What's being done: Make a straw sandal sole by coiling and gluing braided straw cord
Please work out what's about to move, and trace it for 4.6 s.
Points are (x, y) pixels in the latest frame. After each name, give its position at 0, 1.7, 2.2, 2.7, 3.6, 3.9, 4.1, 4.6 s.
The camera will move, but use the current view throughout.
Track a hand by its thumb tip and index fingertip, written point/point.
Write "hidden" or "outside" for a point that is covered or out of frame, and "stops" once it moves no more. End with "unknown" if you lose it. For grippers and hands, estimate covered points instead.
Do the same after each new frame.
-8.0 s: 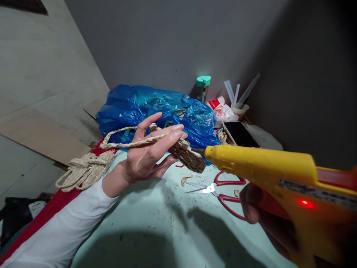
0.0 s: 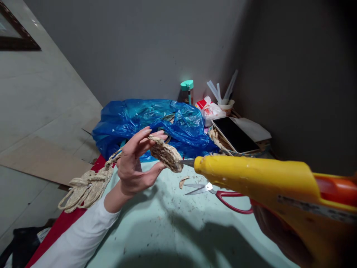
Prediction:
coiled straw sole with braided cord tail: (166, 153) (165, 149) (156, 164) (168, 195) (188, 205) (192, 202) (196, 203) (198, 199)
yellow hot glue gun: hidden hidden (264, 229) (256, 239) (245, 256) stops
left hand: (174, 172)/(149, 132) (174, 166)/(147, 127) (160, 171)/(133, 131) (166, 199)/(167, 174) (186, 203)/(200, 184) (188, 201)/(201, 183) (189, 202)/(202, 184) (192, 202)/(202, 183)

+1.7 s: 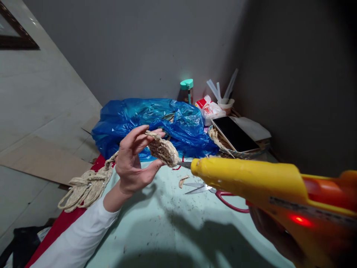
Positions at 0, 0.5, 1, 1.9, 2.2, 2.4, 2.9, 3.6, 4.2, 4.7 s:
coiled straw sole with braided cord tail: (163, 150) (154, 165) (166, 195) (185, 205) (190, 202) (193, 203) (196, 199) (195, 197) (197, 197) (197, 192)
yellow hot glue gun: hidden (256, 219) (250, 231) (238, 256) stops
left hand: (172, 166)/(145, 129) (159, 171)/(131, 133) (164, 199)/(164, 175) (183, 203)/(197, 184) (186, 201)/(199, 183) (187, 202)/(199, 185) (190, 202)/(200, 184) (193, 203)/(199, 181) (193, 199)/(196, 178) (190, 193)/(194, 174)

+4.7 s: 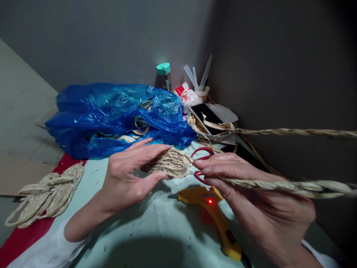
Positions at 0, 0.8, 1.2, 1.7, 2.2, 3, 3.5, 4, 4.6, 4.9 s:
coiled straw sole with braided cord tail: (170, 163) (168, 162) (168, 163) (167, 163) (167, 163) (166, 163) (170, 164) (175, 172) stops
left hand: (166, 168)/(168, 149) (166, 167)/(169, 150) (169, 168)/(172, 152) (171, 168)/(171, 151) (170, 167)/(167, 150) (171, 168)/(166, 150) (174, 171)/(172, 150) (175, 176)/(175, 156) (174, 175)/(178, 153) (174, 175)/(178, 150)
right hand: (210, 179)/(206, 176) (207, 179)/(197, 179) (208, 185)/(195, 182) (203, 188)/(189, 180) (203, 184)/(184, 178) (198, 178)/(186, 164) (196, 181)/(196, 161) (185, 183)/(189, 148) (182, 183)/(185, 155) (182, 184)/(185, 154)

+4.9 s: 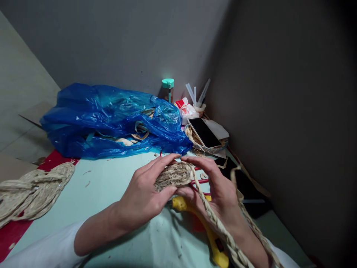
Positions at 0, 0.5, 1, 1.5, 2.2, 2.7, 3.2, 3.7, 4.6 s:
coiled straw sole with braided cord tail: (174, 176) (178, 179) (176, 191) (168, 180) (163, 170) (175, 180) (175, 179) (165, 224) (159, 206)
left hand: (174, 179)/(179, 156) (186, 189)/(189, 166) (187, 195)/(191, 177) (181, 182)/(179, 166) (174, 174)/(175, 157) (181, 191)/(191, 149) (160, 153)/(164, 141) (197, 200)/(203, 175) (169, 176)/(171, 161)
right hand: (181, 187)/(187, 160) (196, 178)/(189, 165) (195, 185)/(190, 168) (194, 185)/(190, 159) (204, 182)/(205, 154) (194, 177)/(183, 154) (203, 178)/(192, 151) (199, 193)/(182, 156) (190, 176)/(186, 156)

